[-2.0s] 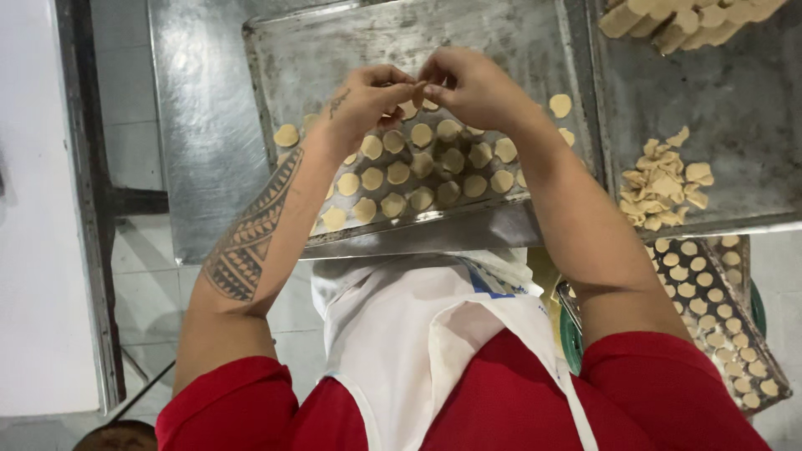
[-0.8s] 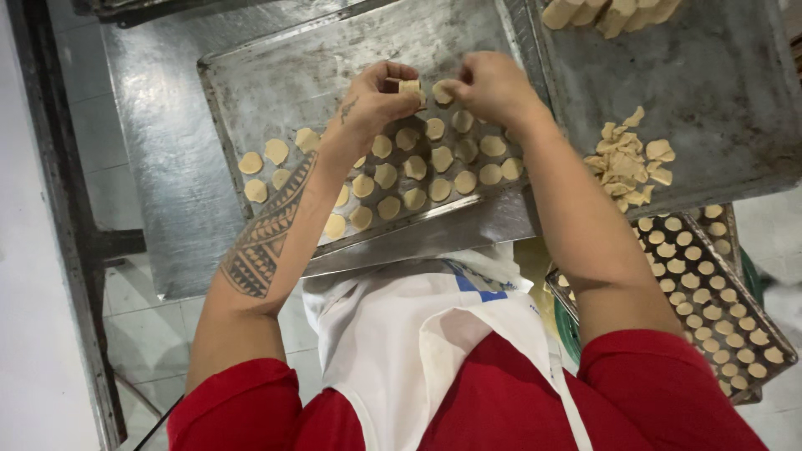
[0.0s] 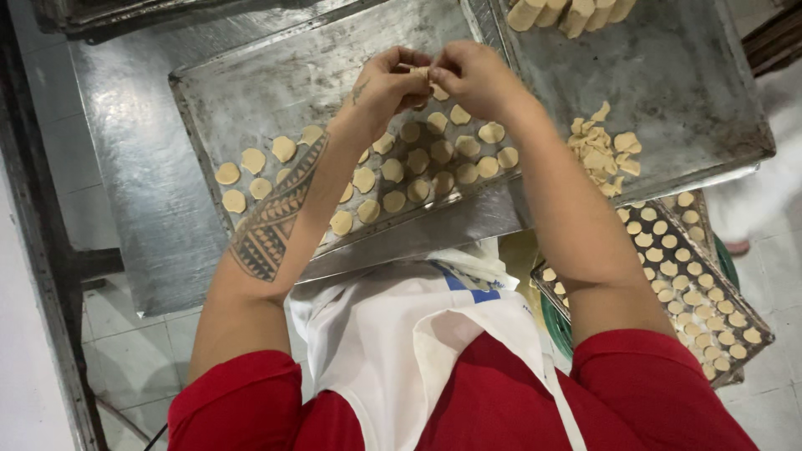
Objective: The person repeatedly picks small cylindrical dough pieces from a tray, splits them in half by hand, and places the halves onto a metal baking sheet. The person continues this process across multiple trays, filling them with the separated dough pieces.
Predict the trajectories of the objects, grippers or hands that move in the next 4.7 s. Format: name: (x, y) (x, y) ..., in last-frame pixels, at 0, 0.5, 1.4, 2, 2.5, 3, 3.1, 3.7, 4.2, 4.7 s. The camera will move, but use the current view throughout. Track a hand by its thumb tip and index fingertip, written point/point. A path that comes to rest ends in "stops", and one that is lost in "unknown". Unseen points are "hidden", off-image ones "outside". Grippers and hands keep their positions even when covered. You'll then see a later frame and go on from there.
small dough cylinder: (421, 76) (418, 64) (197, 108) (221, 96) (237, 90) (266, 70) (265, 70) (283, 70) (257, 75) (290, 64)
left hand: (427, 77)/(425, 65) (421, 67)/(416, 56) (200, 105)/(199, 94) (219, 91)/(216, 83) (240, 89)/(236, 77) (264, 69)/(264, 60) (264, 65)/(264, 58) (275, 66)/(279, 68) (251, 69)/(255, 73) (291, 66)/(293, 55)
right hand: (433, 75)/(443, 73) (434, 66)/(444, 71) (274, 65)/(279, 59) (227, 87)/(238, 85) (253, 83)/(273, 79) (277, 67)/(286, 62) (298, 64)/(307, 60) (288, 67)/(298, 67) (317, 73)/(326, 70) (331, 64)/(338, 55)

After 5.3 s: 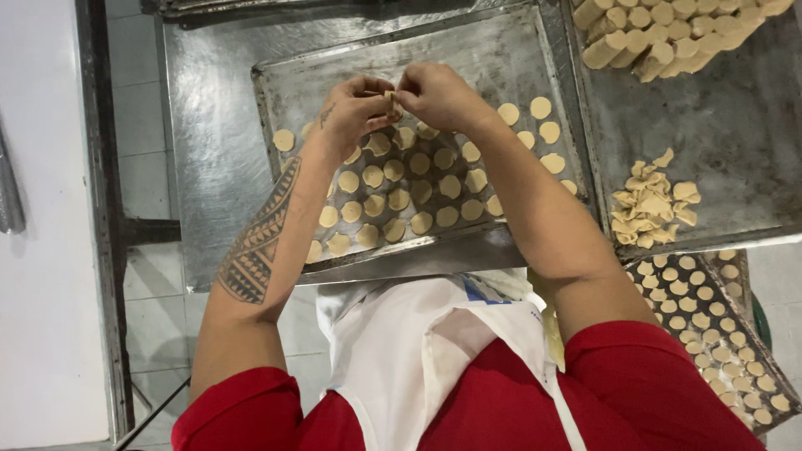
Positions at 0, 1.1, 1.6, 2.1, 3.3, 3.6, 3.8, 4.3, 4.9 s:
small dough cylinder: (390, 98) (450, 84) (456, 84) (461, 101) hidden hidden hidden hidden hidden
small dough cylinder: hidden hidden (768, 32) (768, 32) outside outside (609, 56) (503, 74) (493, 71)
left hand: (390, 97)/(391, 90) (452, 93)/(449, 71) (461, 87)/(451, 73) (466, 111)/(467, 82) (500, 155)/(496, 96) (485, 135)/(486, 97) (523, 81)/(515, 50) (499, 72)/(489, 64) (490, 73)/(489, 66)
right hand: (401, 95)/(406, 93) (458, 88)/(478, 88) (465, 77)/(470, 83) (517, 84)/(531, 86) outside (787, 16)/outside (583, 79)/(594, 46) (500, 75)/(511, 76) (500, 74)/(512, 73)

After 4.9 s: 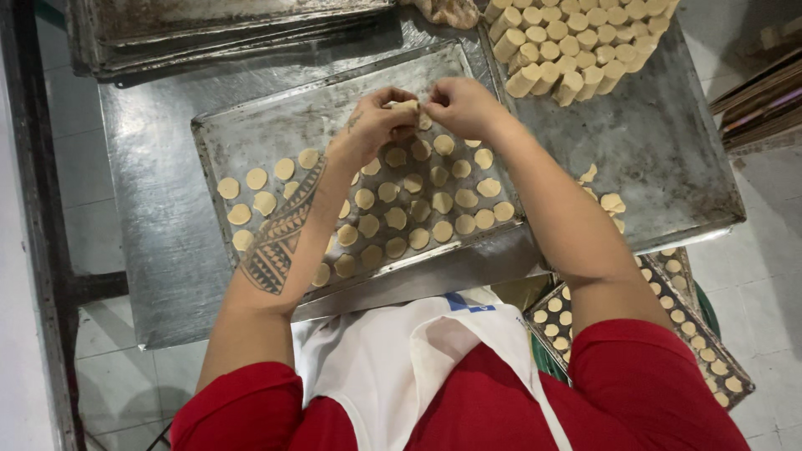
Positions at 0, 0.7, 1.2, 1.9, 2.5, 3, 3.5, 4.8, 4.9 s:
small dough cylinder: (406, 108) (433, 102) (417, 100) (185, 168) (179, 171) (197, 167) (236, 147) (311, 128) (301, 128)
left hand: (415, 109)/(415, 102) (439, 101)/(437, 94) (428, 96)/(426, 88) (235, 150)/(231, 136) (230, 150)/(229, 142) (244, 146)/(242, 140) (269, 135)/(270, 128) (323, 117)/(319, 105) (321, 116)/(316, 105)
right hand: (427, 109)/(438, 107) (447, 100)/(458, 99) (438, 97)/(452, 99) (293, 124)/(299, 119) (242, 146)/(250, 140) (280, 140)/(293, 136) (283, 132)/(300, 129) (341, 112)/(349, 111) (358, 110)/(365, 110)

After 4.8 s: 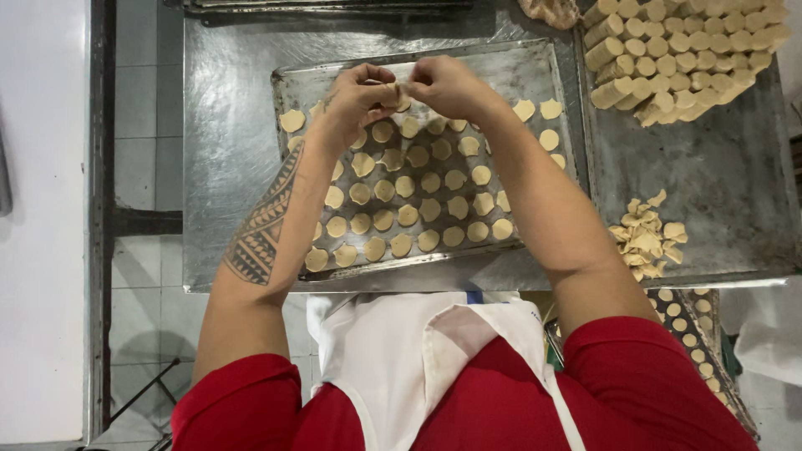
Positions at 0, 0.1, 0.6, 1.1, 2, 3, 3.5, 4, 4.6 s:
small dough cylinder: (395, 93) (388, 90) (406, 89) (431, 89) (444, 94) (491, 82) (482, 86) (419, 82) (275, 98)
left hand: (394, 90)/(391, 78) (392, 89)/(388, 77) (410, 89)/(410, 77) (438, 85)/(437, 77) (446, 83)/(450, 84) (497, 84)/(497, 74) (480, 87)/(481, 74) (415, 82)/(415, 67) (273, 98)/(273, 89)
right hand: (410, 89)/(416, 89) (425, 91)/(431, 91) (441, 92)/(450, 93) (471, 91)/(475, 90) (468, 92)/(483, 86) (499, 82)/(508, 85) (540, 90)/(558, 88) (436, 80)/(445, 83) (302, 82)/(307, 77)

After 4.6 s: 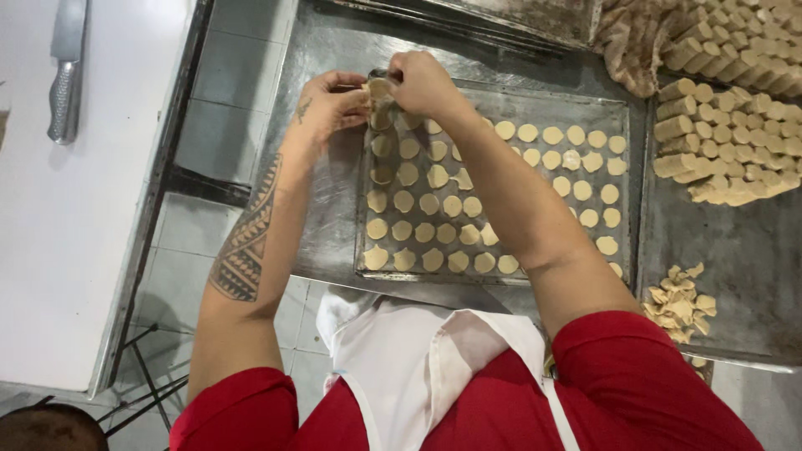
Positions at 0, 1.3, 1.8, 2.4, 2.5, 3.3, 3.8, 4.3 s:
small dough cylinder: (365, 93) (346, 75) (383, 81) (438, 57) hidden hidden hidden hidden
small dough cylinder: hidden hidden hidden hidden hidden (746, 206) (740, 209) outside
left hand: (364, 92)/(363, 82) (340, 61)/(340, 64) (378, 72)/(379, 78) (454, 81)/(449, 74) (459, 100)/(462, 90) (477, 144)/(478, 106) (481, 162)/(473, 107) (524, 93)/(521, 62)
right hand: (389, 81)/(394, 77) (425, 83)/(430, 82) (409, 77)/(426, 83) (473, 87)/(488, 87) (495, 98)/(507, 98) (772, 238)/(787, 236) (720, 217)/(752, 214) (785, 194)/outside

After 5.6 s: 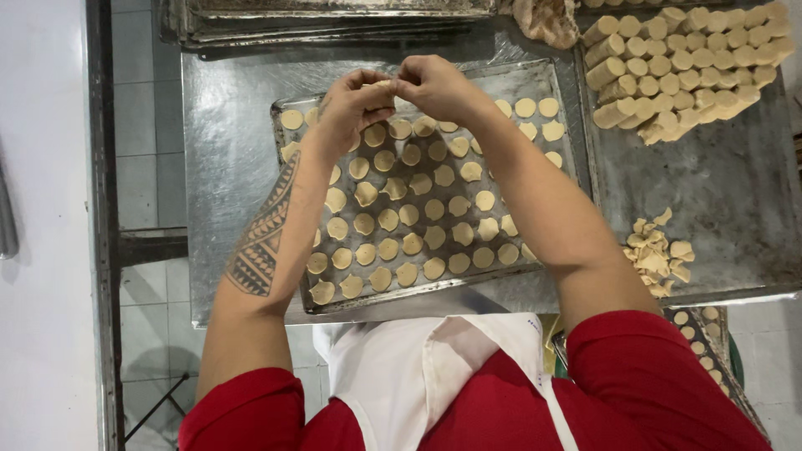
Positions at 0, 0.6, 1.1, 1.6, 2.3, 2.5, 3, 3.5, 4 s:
small dough cylinder: (386, 88) (374, 96) (379, 93) (393, 91) (414, 94) (420, 95) (416, 94) (429, 89) (414, 85)
left hand: (386, 83)/(386, 81) (380, 88)/(381, 85) (390, 90)/(383, 84) (401, 84)/(396, 80) (422, 87)/(418, 83) (429, 85)/(425, 83) (416, 84)/(419, 77) (428, 84)/(428, 93) (419, 84)/(416, 88)
right hand: (391, 85)/(404, 91) (408, 86)/(428, 87) (395, 87)/(412, 84) (425, 90)/(429, 87) (436, 89)/(444, 92) (431, 90)/(436, 91) (436, 89)/(439, 93) (437, 86)/(436, 89) (458, 97)/(469, 93)

